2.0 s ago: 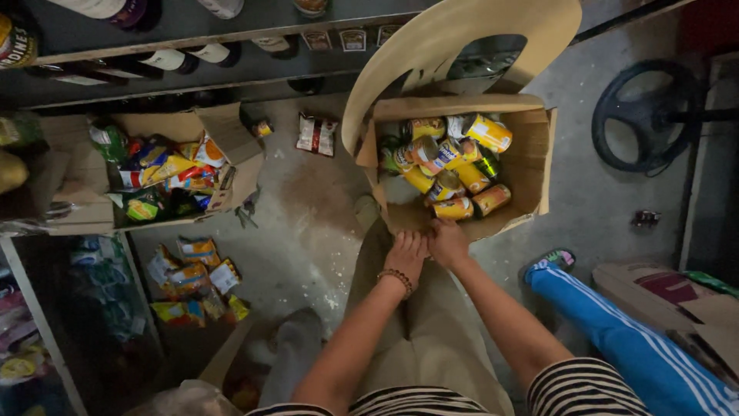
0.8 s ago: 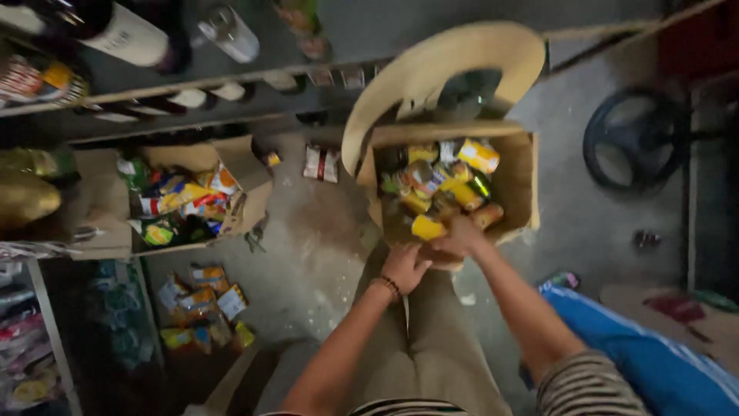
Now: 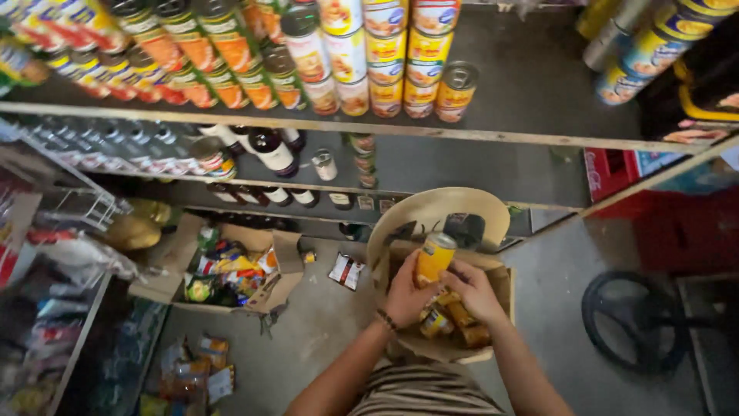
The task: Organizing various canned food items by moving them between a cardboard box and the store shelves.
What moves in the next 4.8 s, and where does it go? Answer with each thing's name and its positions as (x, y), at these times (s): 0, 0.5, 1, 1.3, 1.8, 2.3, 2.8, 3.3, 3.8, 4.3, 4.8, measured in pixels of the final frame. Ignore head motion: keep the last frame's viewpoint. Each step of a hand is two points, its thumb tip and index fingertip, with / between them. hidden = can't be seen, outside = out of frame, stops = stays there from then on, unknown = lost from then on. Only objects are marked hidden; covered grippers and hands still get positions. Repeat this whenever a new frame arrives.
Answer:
orange Argentina can: (434, 259) (450, 216) (475, 217) (479, 215) (501, 225) (478, 215) (429, 178) (453, 106) (459, 88) stops
small yellow Wow Ulam can: (456, 92) (456, 92) (456, 92) (456, 92) (456, 92) (456, 92) (462, 97) (474, 71) (482, 62) stops
left hand: (442, 280)/(427, 249) (448, 247)/(436, 207) (469, 249)/(451, 214) (480, 245)/(455, 208) (495, 250)/(471, 206) (480, 240)/(458, 207) (457, 195)/(439, 178) (477, 129)/(445, 101) (470, 120)/(449, 103) (486, 126)/(480, 96) (489, 131)/(474, 96)
right hand: (442, 275)/(437, 269) (446, 239)/(447, 221) (493, 214)/(465, 201) (497, 226)/(470, 191) (521, 244)/(496, 193) (479, 216)/(479, 183) (456, 128)/(481, 69) (461, 91)/(480, 59) (471, 82)/(496, 51) (472, 87)/(495, 56) (473, 82)/(501, 57)

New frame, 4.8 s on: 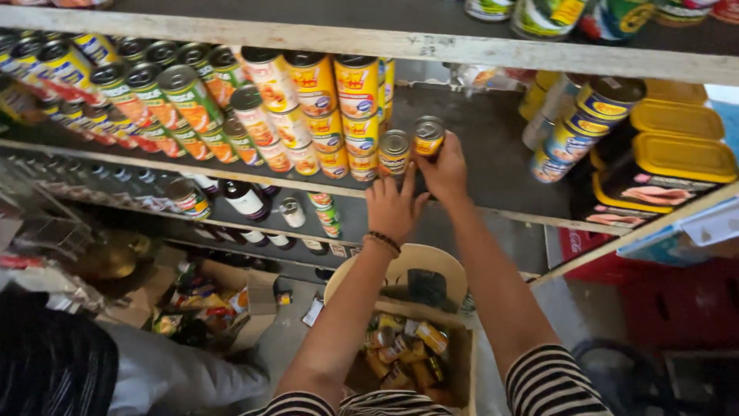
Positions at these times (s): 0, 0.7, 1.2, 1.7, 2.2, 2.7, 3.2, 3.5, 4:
small yellow Wow Ulam can: (428, 138) (527, 159) (415, 215) (344, 280) (361, 303) (301, 233) (305, 225) (299, 212) (299, 212)
left hand: (426, 196)/(412, 165) (424, 210)/(421, 191) (416, 243)/(394, 208) (360, 291)/(347, 267) (371, 314)/(363, 287) (316, 237)/(296, 223) (316, 229)/(297, 216) (313, 239)/(299, 233) (351, 326)/(345, 303)
right hand: (415, 152)/(438, 133) (510, 173)/(533, 151) (404, 229)/(429, 204) (348, 292)/(362, 266) (361, 314)/(378, 289) (390, 345)/(400, 330) (394, 364)/(408, 350) (390, 367)/(404, 351) (388, 383)/(398, 365)

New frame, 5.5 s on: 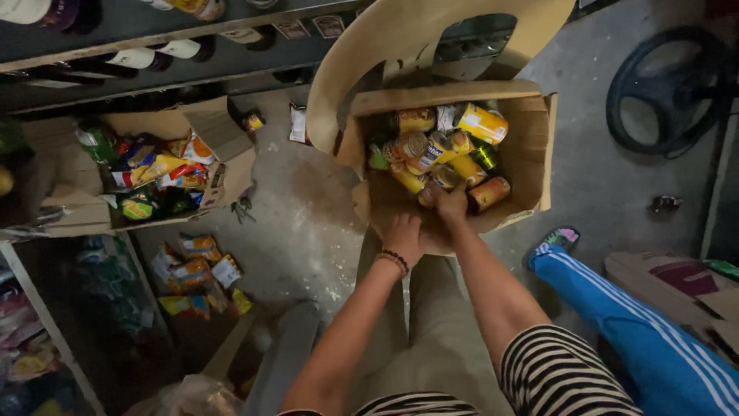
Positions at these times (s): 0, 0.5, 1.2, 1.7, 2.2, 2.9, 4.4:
orange Argentina can: (440, 185) (459, 187) outside hidden hidden hidden hidden
left hand: (424, 234)/(417, 225) (463, 221)/(432, 186) outside outside unknown
right hand: (434, 180)/(465, 178) (470, 176)/(455, 165) outside unknown

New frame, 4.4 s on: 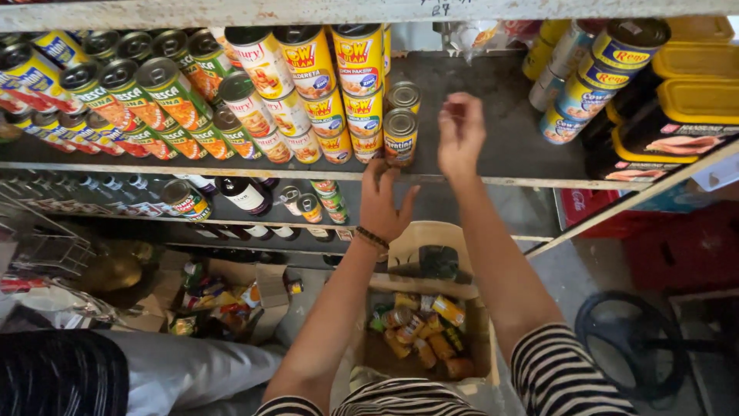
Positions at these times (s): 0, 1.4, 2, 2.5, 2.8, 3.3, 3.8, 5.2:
orange Argentina can: (460, 367) (458, 352) (461, 350) (445, 343) (396, 330) (387, 317) (413, 291) (423, 101)
left hand: (414, 188)/(396, 166) (399, 375)/(395, 371) (399, 367)/(392, 369) (403, 359)/(401, 362) (393, 329)/(400, 331) (382, 325)/(389, 304) (412, 306)/(405, 287) (401, 183)/(391, 174)
right hand: (447, 114)/(451, 102) (448, 355)/(453, 350) (455, 358)/(456, 350) (446, 343)/(452, 342) (395, 349)/(403, 345) (391, 344)/(399, 322) (414, 313)/(413, 300) (417, 120)/(427, 101)

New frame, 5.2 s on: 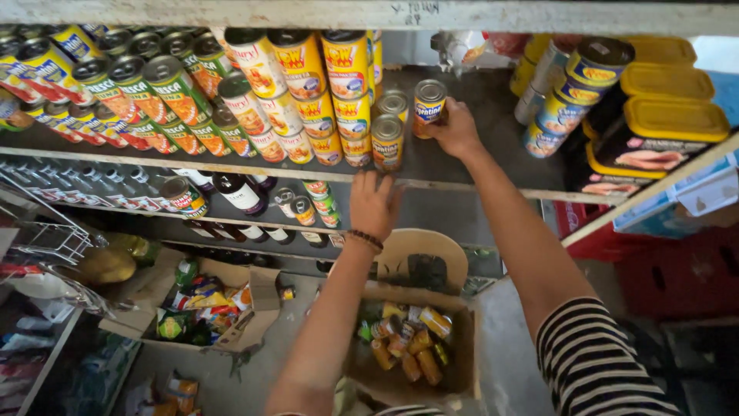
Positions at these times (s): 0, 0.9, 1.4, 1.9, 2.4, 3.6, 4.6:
orange Argentina can: (428, 109) (402, 92) (402, 79) stops
orange Argentina can: hidden hidden hidden hidden hidden (439, 294) (447, 115)
left hand: (401, 189)/(392, 179) (400, 192)/(394, 180) (407, 207)/(408, 182) (421, 290)/(420, 288) (405, 349)/(395, 349) (430, 320)/(432, 298) (447, 217)/(431, 167)
right hand: (421, 128)/(432, 109) (412, 121)/(408, 97) (449, 177)/(452, 157) (430, 287)/(434, 278) (423, 370)/(424, 362) (442, 311)/(444, 297) (438, 131)/(454, 109)

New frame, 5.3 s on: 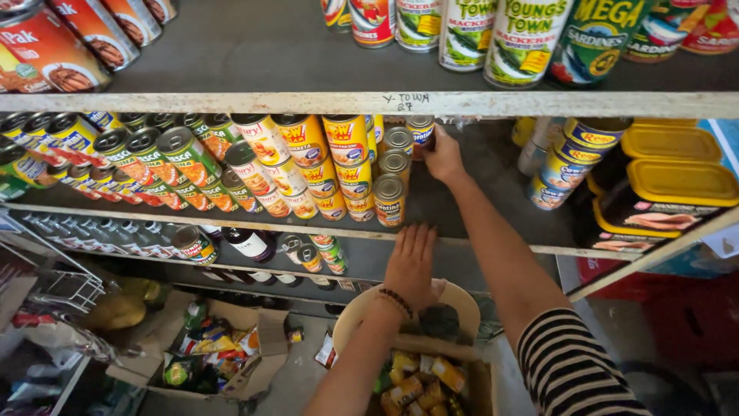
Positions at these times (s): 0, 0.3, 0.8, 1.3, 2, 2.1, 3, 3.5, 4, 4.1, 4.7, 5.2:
orange Argentina can: (420, 135) (412, 132) (405, 128) stops
orange Argentina can: hidden hidden hidden hidden hidden hidden (408, 394) (406, 396) (400, 371) (404, 364) (427, 264) (427, 213)
left hand: (445, 284)/(429, 228) (442, 286)/(429, 228) (443, 286)/(430, 228) (440, 286)/(431, 229) (424, 350)/(431, 321) (417, 371)/(422, 356) outside/(400, 385) (399, 384)/(400, 383) (403, 342)/(405, 338) (407, 337)/(409, 332) (433, 314)/(409, 252) (420, 278)/(386, 237)
right hand: (415, 146)/(423, 125) (418, 151)/(417, 126) (416, 150)/(413, 129) (429, 162)/(438, 138) (433, 310)/(436, 297) (433, 333)/(439, 321) (409, 413)/(410, 386) (407, 404)/(414, 376) (396, 386)/(411, 368) (397, 381)/(412, 356) (413, 285)/(427, 257) (412, 228)/(430, 206)

